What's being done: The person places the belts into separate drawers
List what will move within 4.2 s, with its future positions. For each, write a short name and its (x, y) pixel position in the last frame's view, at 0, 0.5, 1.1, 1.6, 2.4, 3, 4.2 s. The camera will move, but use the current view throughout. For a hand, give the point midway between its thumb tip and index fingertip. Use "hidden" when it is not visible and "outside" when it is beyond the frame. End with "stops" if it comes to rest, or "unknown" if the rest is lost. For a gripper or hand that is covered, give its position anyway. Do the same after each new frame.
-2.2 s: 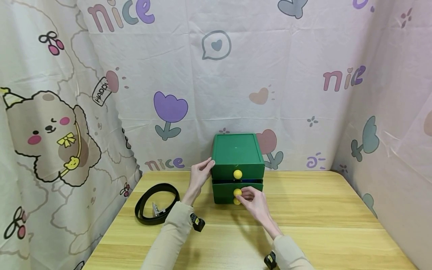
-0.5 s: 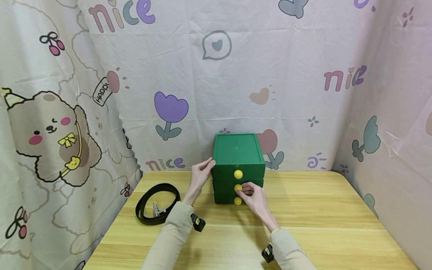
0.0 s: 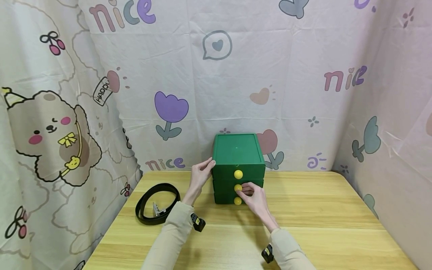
left hand: (209, 160) (209, 160) (208, 160) (200, 163) (225, 202) (234, 204) (235, 204)
right hand: (234, 192) (235, 192) (244, 181) (260, 161) (259, 159) stops

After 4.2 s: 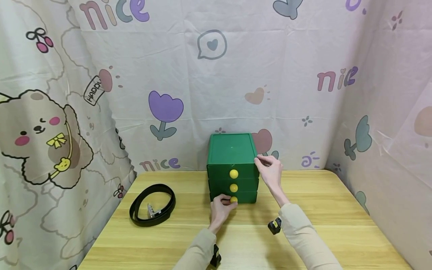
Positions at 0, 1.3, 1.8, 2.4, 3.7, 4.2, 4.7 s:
bottom green drawer with yellow knob: (234, 198) (234, 201) (234, 202) (235, 205) (235, 209) (235, 211) (236, 213)
left hand: (231, 204) (231, 208) (232, 212) (232, 217) (233, 226) (232, 229) (233, 233)

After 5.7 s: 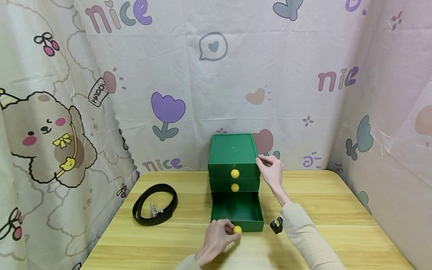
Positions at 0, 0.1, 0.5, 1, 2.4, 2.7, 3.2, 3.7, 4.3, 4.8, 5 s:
coiled black belt with silver buckle: (155, 205) (155, 205) (155, 205) (155, 205) (155, 202) (155, 202) (160, 202) (162, 202) (165, 200) (168, 200) (169, 200)
left hand: (234, 236) (234, 235) (233, 235) (217, 225) (165, 213) (163, 213) (169, 214) (172, 216) (173, 214) stops

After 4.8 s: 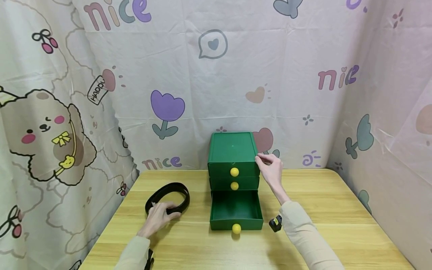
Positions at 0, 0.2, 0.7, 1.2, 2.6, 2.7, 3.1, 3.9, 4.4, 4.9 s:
coiled black belt with silver buckle: (167, 199) (169, 198) (171, 197) (176, 197) (203, 202) (205, 203) (217, 205) (231, 207) (236, 207) (237, 206)
left hand: (175, 212) (175, 211) (177, 212) (183, 213) (208, 220) (210, 220) (221, 222) (236, 223) (241, 221) (242, 219)

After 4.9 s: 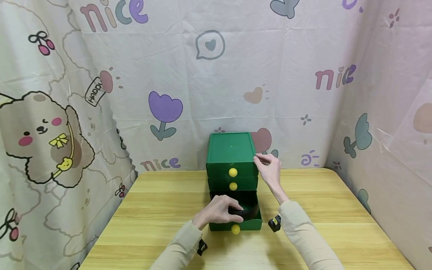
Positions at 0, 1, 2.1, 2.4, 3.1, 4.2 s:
left hand: (240, 220) (237, 216) (234, 220) (236, 216) (227, 210) (227, 231)

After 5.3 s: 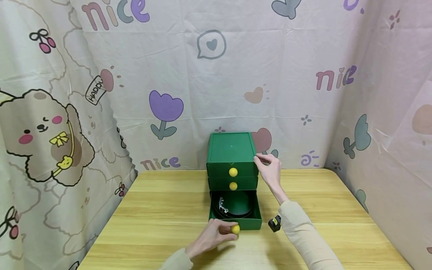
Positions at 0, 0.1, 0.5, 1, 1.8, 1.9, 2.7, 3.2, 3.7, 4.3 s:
bottom green drawer with yellow knob: (236, 218) (236, 218) (235, 218) (235, 218) (235, 216) (235, 216) (235, 213) (234, 211) (234, 208) (234, 206)
left hand: (234, 234) (234, 234) (234, 233) (235, 232) (234, 229) (234, 229) (234, 224) (234, 220) (234, 218) (233, 215)

